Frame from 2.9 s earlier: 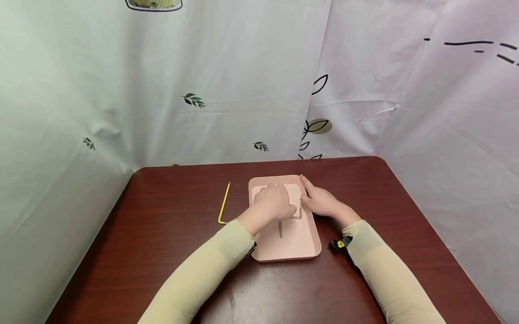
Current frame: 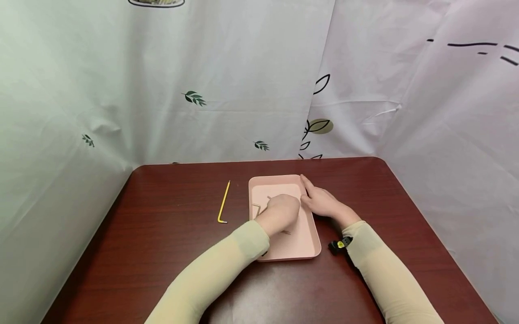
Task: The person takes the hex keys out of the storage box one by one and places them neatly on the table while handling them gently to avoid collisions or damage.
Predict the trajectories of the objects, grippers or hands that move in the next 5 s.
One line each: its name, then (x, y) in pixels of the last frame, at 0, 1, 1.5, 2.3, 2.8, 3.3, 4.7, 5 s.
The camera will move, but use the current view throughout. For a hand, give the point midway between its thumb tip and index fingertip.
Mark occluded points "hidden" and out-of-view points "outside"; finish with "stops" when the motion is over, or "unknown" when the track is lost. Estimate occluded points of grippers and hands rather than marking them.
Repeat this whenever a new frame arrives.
small brass-colored hex key: (285, 230) (278, 230) (279, 228) (280, 225) (277, 220) (274, 217) (215, 195) (205, 200)
left hand: (287, 217) (281, 213) (283, 206) (283, 207) (279, 210) (275, 206) (208, 198) (198, 200)

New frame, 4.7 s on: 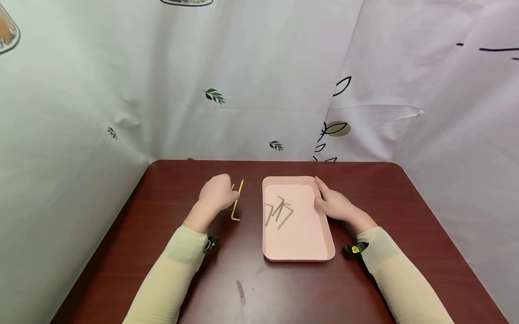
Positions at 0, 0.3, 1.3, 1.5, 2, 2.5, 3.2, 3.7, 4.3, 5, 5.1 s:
small brass-colored hex key: (230, 192) (221, 197) (218, 210) stops
left hand: (224, 195) (213, 196) (212, 201) (212, 202) (213, 205) (213, 205) (213, 205) (213, 205) (214, 206) (215, 198) (215, 196)

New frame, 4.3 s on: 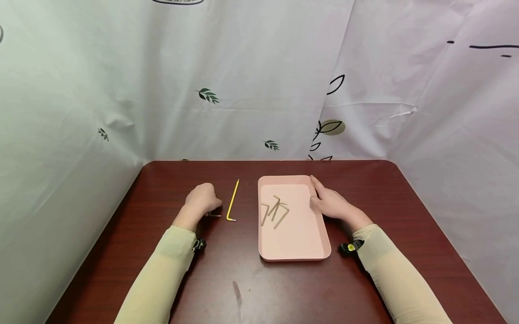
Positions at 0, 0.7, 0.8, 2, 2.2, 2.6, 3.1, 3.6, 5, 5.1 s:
left hand: (209, 207) (210, 199) (210, 197) (216, 192) (217, 193) (223, 193) (227, 193) (235, 194) (263, 198) (263, 200)

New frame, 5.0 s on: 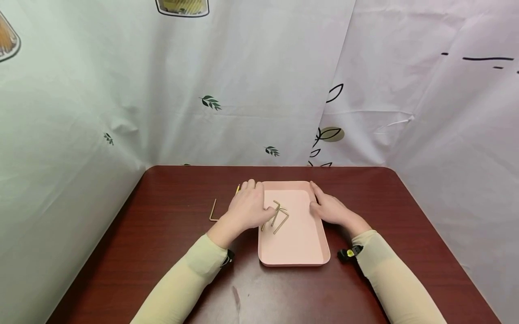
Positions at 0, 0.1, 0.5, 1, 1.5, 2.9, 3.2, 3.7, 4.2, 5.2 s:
small brass-colored hex key: (281, 222) (281, 222) (281, 222) (281, 222) (281, 222) (281, 222) (281, 222) (286, 220) (288, 220) (286, 235)
left hand: (263, 203) (263, 205) (268, 210) (272, 217) (274, 221) (274, 228) (274, 229) (274, 229) (281, 226) (277, 230)

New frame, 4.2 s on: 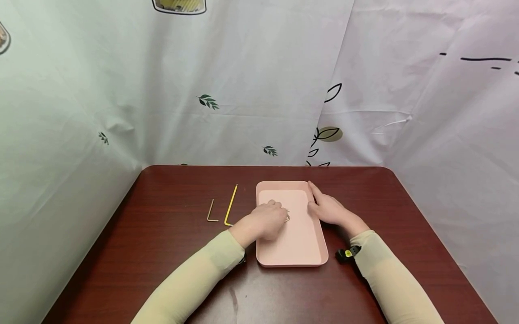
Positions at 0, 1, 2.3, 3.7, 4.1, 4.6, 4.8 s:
small brass-colored hex key: (286, 221) (284, 236) (284, 240) (269, 241) stops

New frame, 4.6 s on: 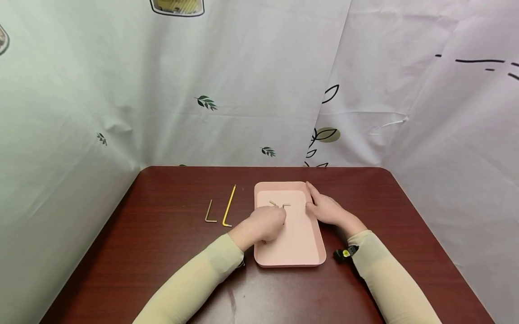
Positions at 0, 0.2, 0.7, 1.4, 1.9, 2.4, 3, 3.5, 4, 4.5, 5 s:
small brass-colored hex key: (267, 241) (267, 241) (267, 238) (269, 212) (253, 205) (243, 203) (230, 202) (217, 202) (206, 203) (195, 205) (192, 206)
left hand: (275, 226) (275, 226) (276, 225) (263, 215) (249, 209) (237, 206) (223, 205) (211, 205) (199, 205) (188, 207) (183, 208)

